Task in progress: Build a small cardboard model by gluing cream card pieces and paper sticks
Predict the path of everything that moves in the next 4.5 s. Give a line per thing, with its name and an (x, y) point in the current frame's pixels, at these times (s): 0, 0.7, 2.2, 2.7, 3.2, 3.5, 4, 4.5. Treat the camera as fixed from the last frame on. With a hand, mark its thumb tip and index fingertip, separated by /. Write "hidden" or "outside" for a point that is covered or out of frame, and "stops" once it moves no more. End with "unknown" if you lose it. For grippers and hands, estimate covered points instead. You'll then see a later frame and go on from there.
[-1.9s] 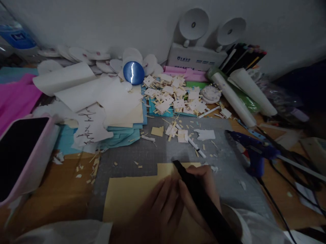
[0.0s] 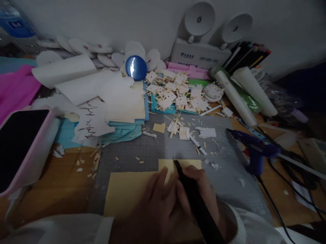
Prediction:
long black craft knife: (197, 203) (193, 203) (193, 208) (195, 211) (224, 205) (234, 191) (222, 170) (218, 181)
left hand: (180, 211)/(187, 192) (181, 216)/(188, 194) (181, 215)/(187, 195) (184, 217)/(189, 193) (180, 212)/(185, 191) stops
right hand: (180, 183)/(182, 175) (179, 182)/(179, 176) (179, 187)/(178, 190) (181, 190)/(179, 193) (194, 177)/(200, 175) (192, 161)/(195, 153) (191, 164)/(185, 153) (180, 177)/(179, 173)

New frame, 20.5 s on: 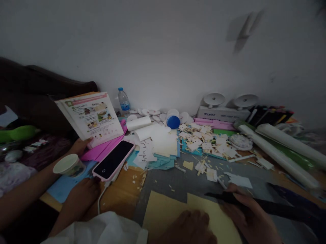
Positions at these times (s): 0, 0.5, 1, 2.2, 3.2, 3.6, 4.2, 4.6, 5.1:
long black craft knife: (260, 205) (262, 205) (260, 205) (261, 219) (256, 227) (270, 226) (262, 211) (267, 236) (259, 233)
large notched cream card sheet: (185, 221) (185, 221) (185, 221) (190, 237) (189, 235) (191, 234) (190, 232) (190, 232) (187, 230)
right hand: (233, 193)/(228, 195) (238, 192)/(236, 196) (237, 189)/(232, 191) (222, 188)/(225, 182) (220, 195)/(223, 186) (227, 196)/(223, 189) (220, 186)/(216, 188) (213, 195)/(219, 200) (211, 198)/(217, 203)

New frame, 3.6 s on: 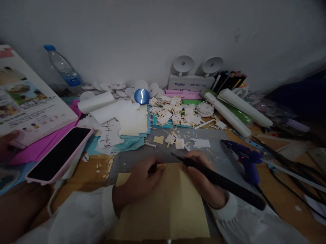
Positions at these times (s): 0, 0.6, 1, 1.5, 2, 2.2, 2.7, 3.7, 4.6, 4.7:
long black craft knife: (219, 180) (215, 169) (217, 187) (211, 186) (207, 186) (207, 186) (208, 188) (209, 183) stops
large notched cream card sheet: (161, 201) (159, 200) (158, 200) (154, 200) stops
left hand: (162, 167)/(163, 169) (160, 166)/(161, 167) (159, 165)/(161, 169) (159, 167)/(160, 171) stops
right hand: (189, 165)/(186, 158) (184, 156)/(180, 158) (177, 165)/(183, 168) (176, 168)/(181, 171) (174, 170)/(178, 172) (174, 170)/(178, 173) (174, 171)/(178, 175) (176, 168)/(180, 170) stops

